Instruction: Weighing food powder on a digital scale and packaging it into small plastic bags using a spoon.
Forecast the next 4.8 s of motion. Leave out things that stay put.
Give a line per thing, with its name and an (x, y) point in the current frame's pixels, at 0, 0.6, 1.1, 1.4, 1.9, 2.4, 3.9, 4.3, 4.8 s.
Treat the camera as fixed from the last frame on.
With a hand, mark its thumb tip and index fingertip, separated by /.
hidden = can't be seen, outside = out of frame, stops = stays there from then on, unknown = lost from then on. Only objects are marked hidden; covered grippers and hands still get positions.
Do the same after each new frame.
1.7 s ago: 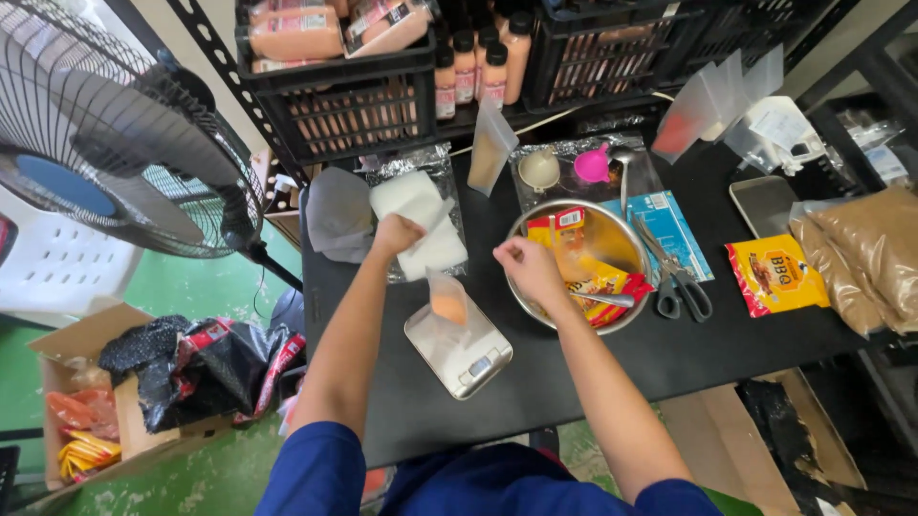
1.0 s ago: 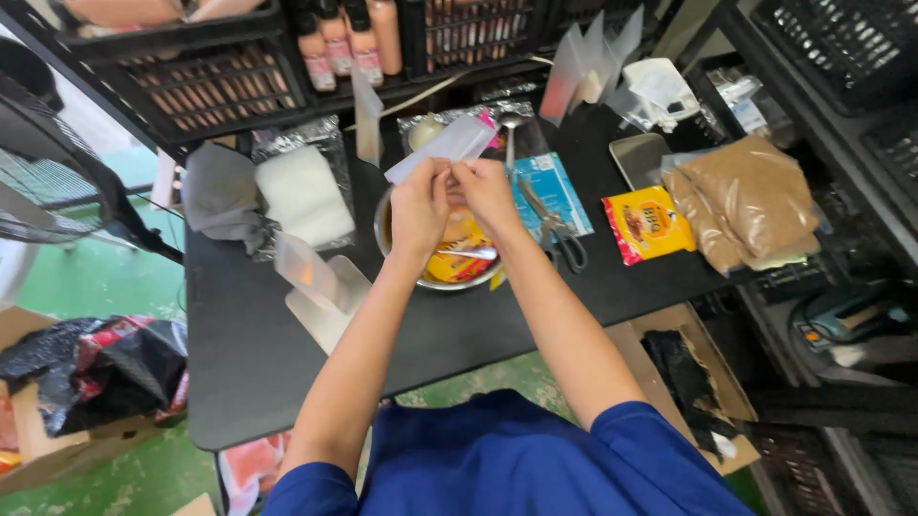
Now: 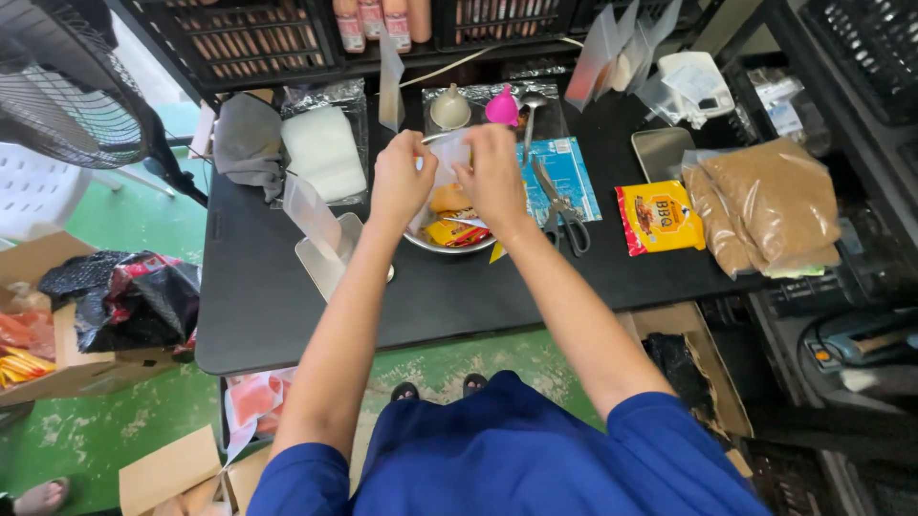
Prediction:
frosted zip pouch: (445, 161) (495, 147) (520, 184) (524, 194) (527, 204) (370, 290) (408, 236) (371, 267) (245, 255)
clear funnel with orange powder: (450, 198) (450, 198) (450, 198) (450, 198) (450, 198) (450, 198) (420, 147) (308, 199) (199, 218)
left hand: (427, 153)/(420, 156) (453, 155)/(437, 136) (463, 171)/(460, 162) (473, 169)/(469, 169) (480, 167)/(438, 128) (417, 266)/(409, 233) (427, 225)/(373, 168) (388, 258)/(310, 197) (253, 245)/(166, 217)
right hand: (454, 164)/(464, 140) (531, 170)/(540, 153) (540, 211)/(558, 186) (543, 224)/(564, 197) (563, 224)/(575, 197) (420, 239)/(416, 232) (435, 167)/(435, 160) (360, 194)/(347, 163) (295, 191)/(293, 173)

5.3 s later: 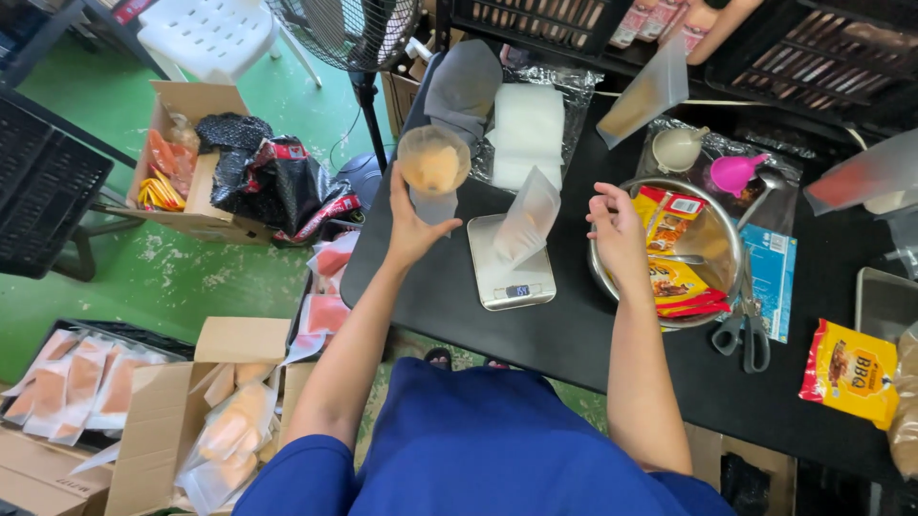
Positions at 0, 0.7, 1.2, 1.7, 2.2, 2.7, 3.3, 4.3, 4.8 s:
frosted zip pouch with orange powder: (526, 219) (531, 201) (536, 214) (539, 215) (578, 239) (584, 246) (580, 235) (569, 230) (569, 230)
metal spoon: (674, 259) (632, 248) (633, 240) (702, 194) (626, 236) (609, 249) (641, 256) (469, 181) (531, 159)
left hand: (460, 222)/(395, 162) (526, 203)/(508, 186) (517, 200)/(498, 191) (525, 202)/(504, 190) (548, 225)/(551, 224) (551, 230)/(552, 230) (547, 209)/(547, 209) (450, 186)/(361, 125) (446, 180)/(383, 132)
right hand: (595, 198)/(593, 187) (659, 257)/(672, 253) (668, 231)/(676, 233) (794, 184)/(755, 176) (621, 223)/(626, 223) (589, 239)/(596, 243) (671, 262)/(675, 262) (481, 202)/(467, 202) (568, 183)/(566, 177)

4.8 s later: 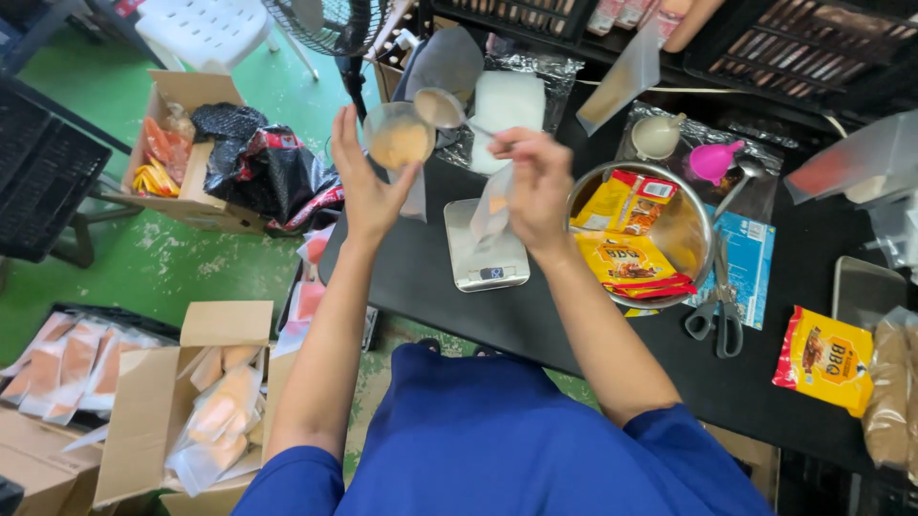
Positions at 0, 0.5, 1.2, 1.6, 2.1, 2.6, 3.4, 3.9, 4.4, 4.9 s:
frosted zip pouch with orange powder: (492, 205) (492, 205) (544, 228) (541, 233) (540, 215) (513, 209) (513, 209) (513, 209) (513, 209) (532, 210)
metal spoon: (473, 126) (636, 167) (577, 212) (568, 218) (598, 226) (575, 177) (460, 145) (579, 161) (673, 205) (579, 198)
left hand: (415, 158)/(351, 109) (493, 155)/(489, 164) (525, 215)/(530, 215) (527, 218)/(533, 220) (527, 203)/(527, 201) (441, 159)/(444, 162) (408, 186)/(347, 128) (435, 179)/(416, 153) (498, 183)/(487, 162) (514, 191)/(518, 192)
right hand: (522, 156)/(521, 150) (710, 172)/(730, 164) (570, 210)/(582, 196) (559, 215)/(570, 203) (628, 230)/(641, 218) (661, 191)/(675, 180) (515, 151)/(509, 151) (652, 176)/(660, 169) (755, 240)/(759, 234) (572, 187)/(582, 177)

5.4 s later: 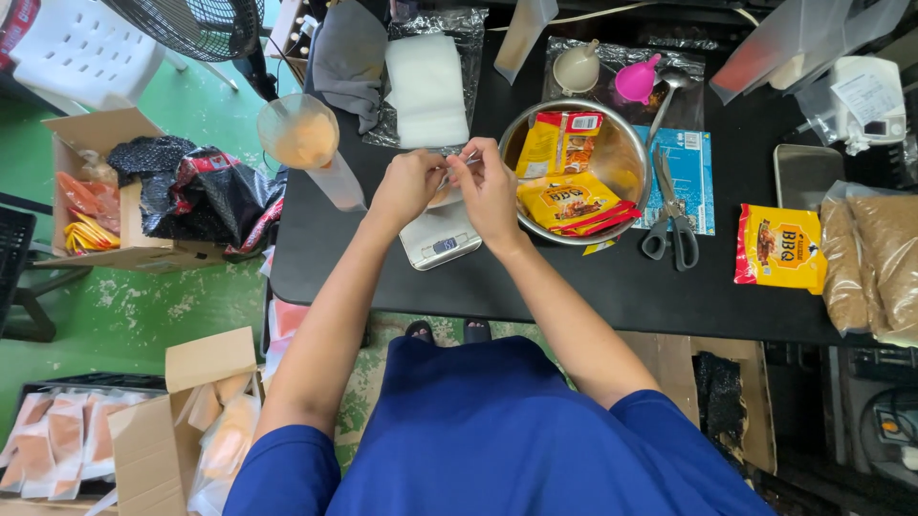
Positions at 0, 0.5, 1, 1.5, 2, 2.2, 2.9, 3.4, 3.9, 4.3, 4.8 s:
frosted zip pouch with orange powder: (443, 186) (451, 184) (403, 184) (383, 176) (383, 176) (383, 176) (364, 179) (357, 179) (374, 205) (362, 245) (350, 278)
metal spoon: (459, 163) (484, 179) (459, 149) (276, 177) (468, 132) (509, 138) (556, 185) stops
left hand: (440, 173)/(445, 172) (442, 169)/(447, 168) (393, 149)/(391, 144) (372, 182)/(377, 184) (379, 173)/(386, 174) (384, 168)/(388, 166) (422, 188)/(390, 170) (418, 190)/(412, 190) (419, 193)/(410, 183) (419, 196)/(427, 198) (416, 212)/(426, 217)
right hand: (451, 157)/(462, 151) (511, 167)/(515, 163) (548, 138)/(555, 125) (358, 180)/(343, 182) (561, 126)/(563, 112) (601, 136)/(602, 123) (598, 182)/(612, 172) (430, 180)/(397, 170) (420, 184)/(422, 178) (403, 186)/(399, 190) (398, 198)/(417, 201)

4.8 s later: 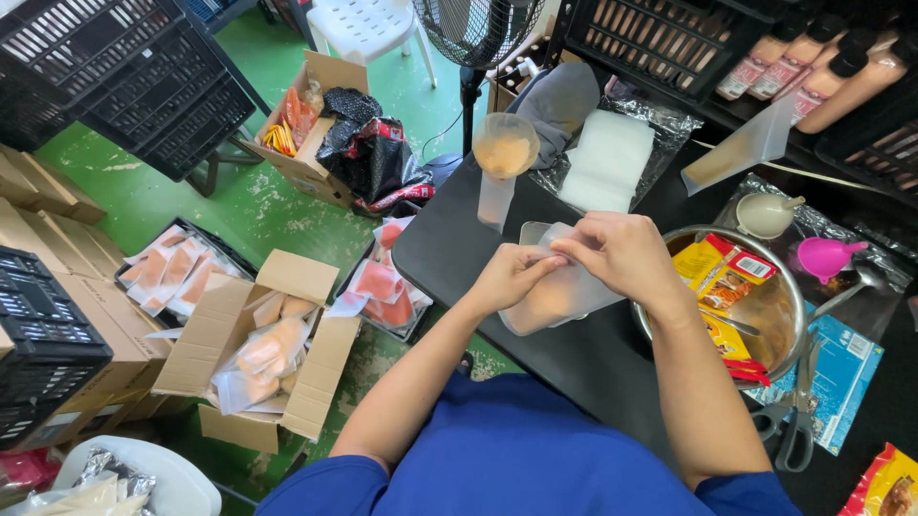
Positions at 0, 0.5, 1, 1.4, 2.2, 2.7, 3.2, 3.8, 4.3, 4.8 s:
frosted zip pouch with orange powder: (556, 290) (534, 287) (517, 267) (511, 269) (516, 253) (544, 232) (547, 233) (567, 255) (564, 274) (545, 281)
left hand: (560, 262)/(565, 270) (529, 252)/(537, 253) (502, 232)/(510, 237) (484, 226)/(492, 230) (463, 210)/(476, 202) (532, 270)/(520, 241) (542, 282)/(530, 251) (545, 288)/(537, 274) (532, 274)/(531, 277) (525, 278)/(518, 278)
right hand: (558, 242)/(571, 253) (551, 246)/(555, 250) (565, 243)/(564, 246) (566, 238)/(567, 243) (500, 298)/(505, 271) (512, 275)/(518, 256) (522, 308)/(527, 254) (525, 310)/(536, 276) (535, 304)/(541, 296) (530, 303)/(546, 308)

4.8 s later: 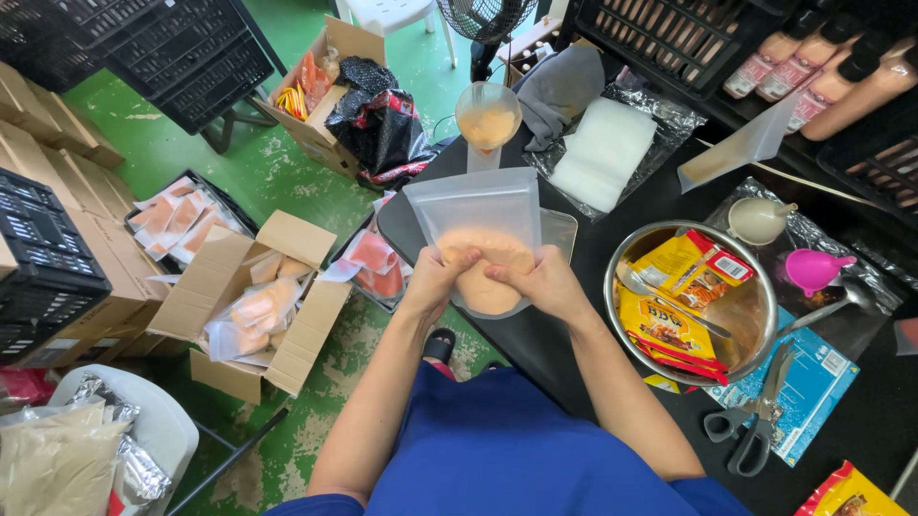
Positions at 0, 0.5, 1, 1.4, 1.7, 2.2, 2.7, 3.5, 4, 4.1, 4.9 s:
frosted zip pouch with orange powder: (480, 239) (444, 239) (307, 232) (234, 272) (161, 274) (191, 244) hidden hidden hidden hidden hidden
left hand: (489, 250)/(484, 251) (467, 254)/(461, 248) (362, 237)/(362, 236) (295, 293)/(304, 299) (224, 277)/(241, 285) (377, 164)/(383, 163) (413, 93)/(419, 90) (482, 61)/(482, 35) (499, 58)/(497, 44) (493, 63)/(498, 50) (492, 67)/(485, 45)
right hand: (494, 277)/(510, 285) (456, 262)/(472, 275) (364, 274)/(377, 258) (276, 292)/(299, 274) (262, 268)/(279, 244) (366, 167)/(367, 157) (413, 96)/(418, 90) (474, 78)/(484, 80) (467, 75)/(480, 86) (469, 74)/(481, 85) (419, 113)/(423, 110)

